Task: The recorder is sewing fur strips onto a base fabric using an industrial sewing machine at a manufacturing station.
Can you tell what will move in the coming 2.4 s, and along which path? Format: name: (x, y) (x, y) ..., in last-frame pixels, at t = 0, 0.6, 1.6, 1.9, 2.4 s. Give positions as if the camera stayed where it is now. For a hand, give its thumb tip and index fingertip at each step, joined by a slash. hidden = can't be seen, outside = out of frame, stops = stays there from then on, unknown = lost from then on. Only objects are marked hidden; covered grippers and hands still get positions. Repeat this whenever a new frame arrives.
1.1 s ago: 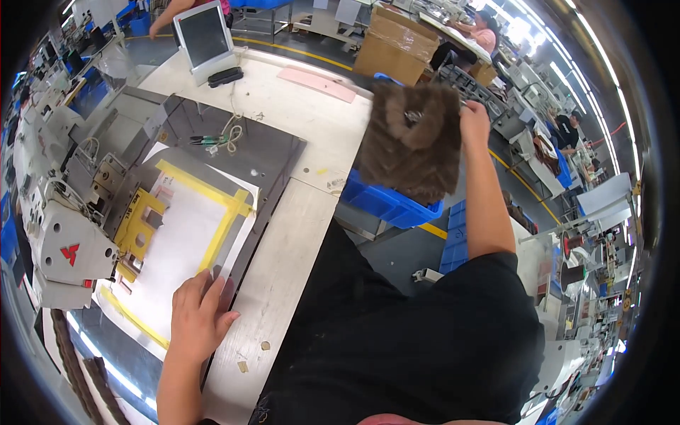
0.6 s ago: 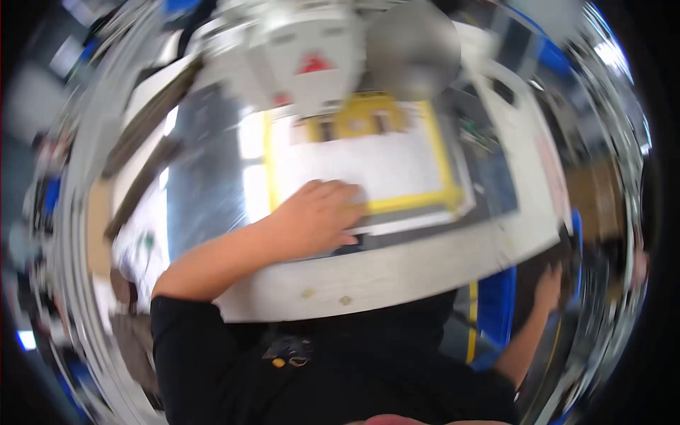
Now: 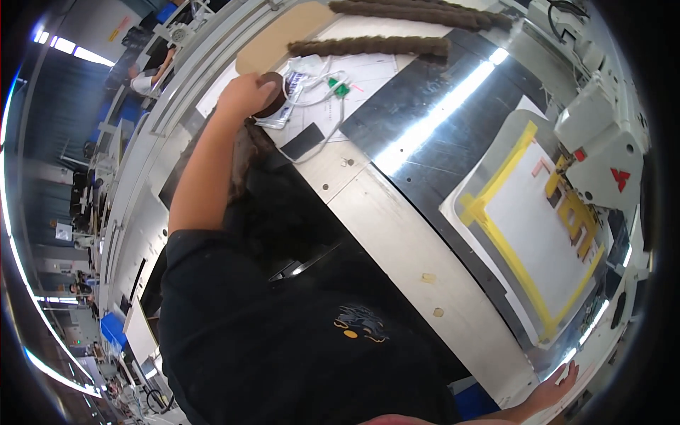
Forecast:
ribbed brown fur panel with black backing: (243, 149) (223, 147) (212, 151) (216, 145) (226, 149)
left hand: (274, 86)/(265, 84) (233, 151)/(226, 150) (242, 156)/(216, 141) (237, 166)/(226, 165) (216, 165)/(222, 165)
right hand: (569, 366)/(576, 362) (567, 334)/(575, 327) (568, 332)/(575, 325) (566, 333)/(575, 325) (561, 336)/(569, 328)

